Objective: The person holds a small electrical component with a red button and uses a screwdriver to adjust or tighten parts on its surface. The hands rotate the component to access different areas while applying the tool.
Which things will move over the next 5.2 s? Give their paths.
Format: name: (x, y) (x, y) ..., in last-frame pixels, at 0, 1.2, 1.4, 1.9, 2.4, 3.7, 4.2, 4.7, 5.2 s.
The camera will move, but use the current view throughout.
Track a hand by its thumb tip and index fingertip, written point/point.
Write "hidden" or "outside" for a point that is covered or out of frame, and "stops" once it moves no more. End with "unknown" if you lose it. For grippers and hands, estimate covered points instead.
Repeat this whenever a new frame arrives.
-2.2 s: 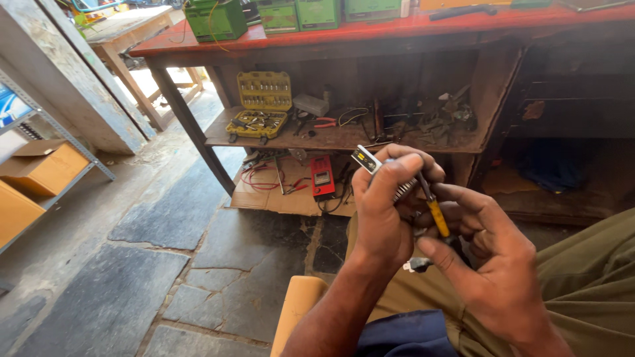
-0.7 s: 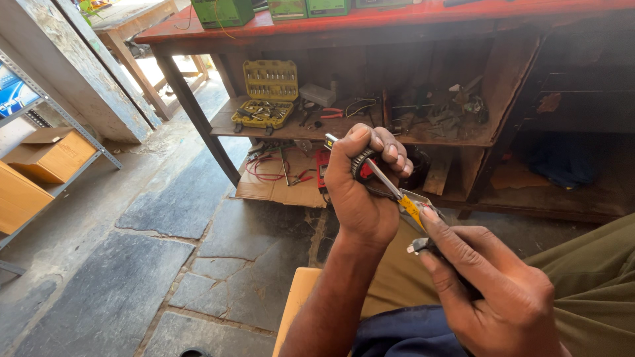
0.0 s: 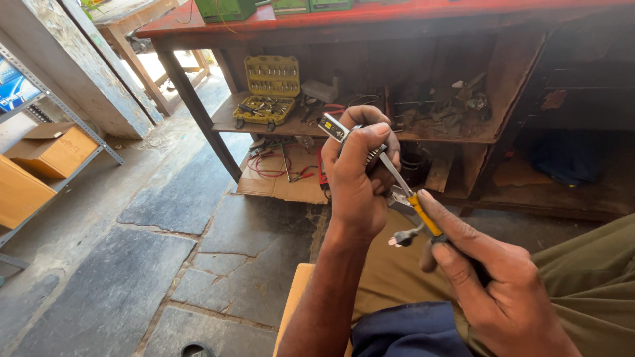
LED bulb with red fan and wired driver box: (367, 155) (359, 157) (360, 157) (361, 158) (361, 156) (340, 173) (346, 175) (347, 170) (350, 168)
screwdriver with yellow-sleeved shaft: (425, 216) (404, 204) (404, 203) (408, 191) (423, 192) (389, 250) (387, 252) (386, 246) (389, 246)
black detachable screwdriver handle: (470, 264) (447, 260) (446, 259) (457, 237) (467, 215) (411, 281) (410, 283) (408, 276) (411, 276)
left hand: (376, 127)/(380, 125) (370, 133)/(374, 146) (371, 134)/(376, 146) (374, 136)/(377, 149) (374, 133)/(380, 145) (317, 142)/(353, 153) (325, 149)/(359, 158) (330, 147)/(360, 155) (338, 148)/(363, 154)
right hand: (435, 251)/(430, 199) (411, 237)/(412, 193) (412, 236)/(411, 193) (430, 232)/(414, 190) (437, 240)/(425, 189) (424, 289)/(400, 247) (423, 290)/(397, 247) (423, 282)/(399, 247) (417, 287)/(402, 245)

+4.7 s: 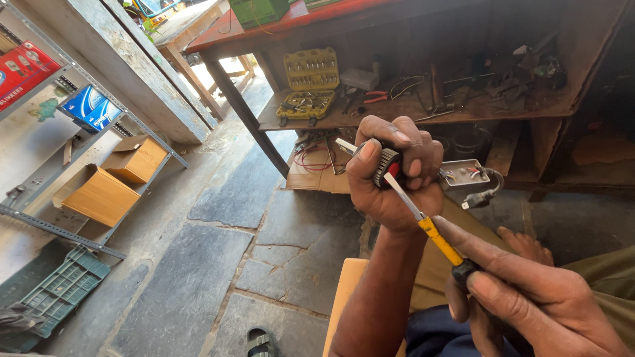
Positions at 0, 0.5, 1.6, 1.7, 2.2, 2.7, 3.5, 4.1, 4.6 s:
LED bulb with red fan and wired driver box: (387, 167) (390, 164) (404, 146) (406, 144) (407, 140) (410, 144) (390, 139) (389, 131) (407, 113)
screwdriver with yellow-sleeved shaft: (440, 241) (443, 241) (446, 199) (448, 194) (443, 171) (448, 160) (475, 160) (479, 163) (480, 169)
black detachable screwdriver handle: (466, 274) (469, 274) (489, 247) (493, 244) (496, 233) (499, 191) (514, 220) (518, 221) (519, 227)
left hand: (368, 144)/(400, 150) (376, 145)/(404, 148) (400, 116)/(413, 133) (403, 113)/(414, 134) (409, 110)/(415, 137) (402, 110)/(418, 134) (370, 106)/(410, 115) (362, 102)/(408, 129) (372, 98)/(413, 98)
right hand: (484, 282)/(454, 242) (477, 286)/(457, 239) (455, 239)/(454, 185) (455, 233)/(454, 179) (459, 219)/(449, 167) (476, 203)/(460, 159) (481, 202)/(485, 158) (482, 200)/(489, 157) (483, 206)/(490, 163)

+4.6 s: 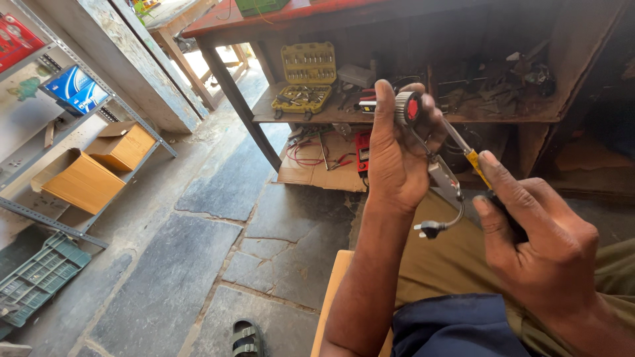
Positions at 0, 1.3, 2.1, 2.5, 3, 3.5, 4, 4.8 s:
LED bulb with red fan and wired driver box: (408, 108) (386, 135) (393, 139) (392, 138) (396, 137) (388, 138) (392, 138) (394, 131)
screwdriver with yellow-sleeved shaft: (476, 165) (437, 180) (436, 175) (435, 174) (442, 171) (435, 181) (423, 196) (428, 200)
black detachable screwdriver handle: (510, 220) (473, 228) (475, 215) (476, 210) (486, 208) (461, 220) (443, 230) (470, 250)
left hand: (375, 91)/(414, 94) (379, 104)/(390, 102) (391, 117)/(406, 112) (389, 116)/(406, 109) (395, 112)/(412, 108) (383, 108)/(398, 109) (386, 108)/(401, 110) (381, 106)/(404, 104)
right hand: (477, 200)/(486, 158) (446, 215)/(446, 171) (449, 220)/(448, 175) (457, 219)/(448, 176) (482, 213)/(455, 174) (453, 232)/(452, 185) (445, 245)/(440, 198) (452, 246)/(444, 198)

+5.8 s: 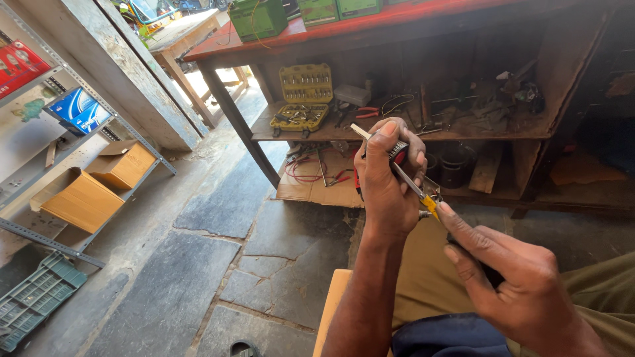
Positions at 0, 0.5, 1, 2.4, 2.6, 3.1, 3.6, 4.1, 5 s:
LED bulb with red fan and wired driver box: (396, 154) (397, 152) (374, 183) (412, 141) (419, 137) (462, 155) (382, 138) (435, 147) (459, 152)
screwdriver with yellow-sleeved shaft: (430, 205) (433, 196) (463, 191) (497, 196) (488, 185) (522, 202) (535, 160) (531, 185) (496, 192)
black detachable screwdriver handle: (480, 265) (476, 233) (491, 243) (456, 152) (455, 151) (497, 168) (438, 139) (476, 161) (462, 187)
left hand: (386, 125)/(404, 135) (387, 126)/(405, 138) (356, 155)/(376, 166) (395, 102)/(427, 129) (403, 102)/(434, 123) (441, 119)/(470, 139) (357, 107)/(392, 123) (427, 111)/(445, 135) (460, 126)/(468, 138)
right hand: (447, 256)/(444, 211) (472, 236)/(443, 204) (467, 230)/(475, 185) (519, 193)/(524, 159) (535, 185)/(528, 157) (507, 185)/(507, 167) (542, 168)/(544, 156) (527, 201)/(532, 166) (502, 218)/(496, 182)

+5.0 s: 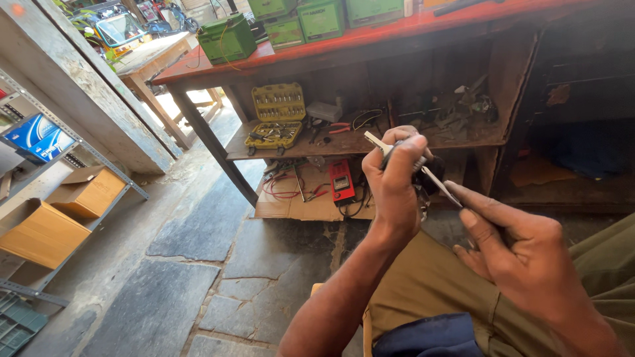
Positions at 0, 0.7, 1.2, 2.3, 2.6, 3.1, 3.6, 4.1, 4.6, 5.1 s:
LED bulb with red fan and wired driver box: (415, 163) (419, 158) (444, 203) (460, 237) (458, 237) (456, 238) (457, 244) (454, 245) (450, 236) (434, 231)
screwdriver with yellow-sleeved shaft: (451, 196) (442, 180) (521, 207) (515, 232) (508, 234) (523, 219) (513, 226) (502, 233) (494, 227) (471, 217)
black detachable screwdriver handle: (421, 194) (425, 202) (478, 221) (504, 260) (503, 260) (499, 259) (497, 265) (495, 269) (490, 257) (476, 249)
left hand: (414, 139)/(422, 149) (421, 137)/(425, 152) (426, 168)/(453, 189) (421, 214)/(468, 228) (420, 213)/(467, 229) (415, 216)/(462, 229) (418, 220)/(460, 236) (416, 220)/(459, 238) (411, 215)/(454, 231) (396, 210)/(440, 221)
right hand: (459, 220)/(451, 187) (465, 226)/(456, 186) (531, 213)/(566, 183) (520, 229)/(538, 218) (512, 231)/(529, 222) (538, 202)/(543, 206) (514, 207)/(531, 206) (504, 224)/(511, 217) (495, 225)/(489, 208) (491, 232)/(473, 199)

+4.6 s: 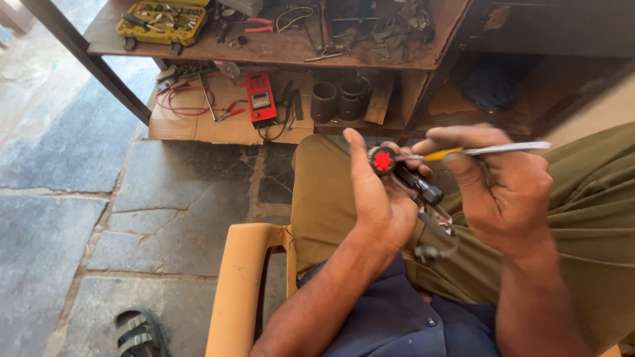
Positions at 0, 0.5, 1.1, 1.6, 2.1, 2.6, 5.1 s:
LED bulb with red fan and wired driver box: (382, 161) (367, 154) (358, 152) (350, 142) (341, 142) (340, 146) (342, 140)
screwdriver with yellow-sleeved shaft: (449, 154) (414, 140) (399, 135) (390, 113) (377, 155) (380, 172) (420, 139)
black detachable screwdriver handle: (420, 184) (409, 176) (400, 172) (391, 161) (370, 161) stops
left hand: (341, 134)/(386, 154) (325, 127)/(374, 144) (315, 124)/(363, 137) (308, 118)/(355, 129) (304, 117)/(346, 129) (315, 117)/(342, 133) (311, 114)/(342, 133)
right hand: (452, 152)/(446, 130) (432, 158)/(423, 118) (431, 164)/(418, 120) (427, 167)/(406, 119) (402, 192)/(387, 143) (398, 197)/(380, 150) (407, 171)/(411, 142)

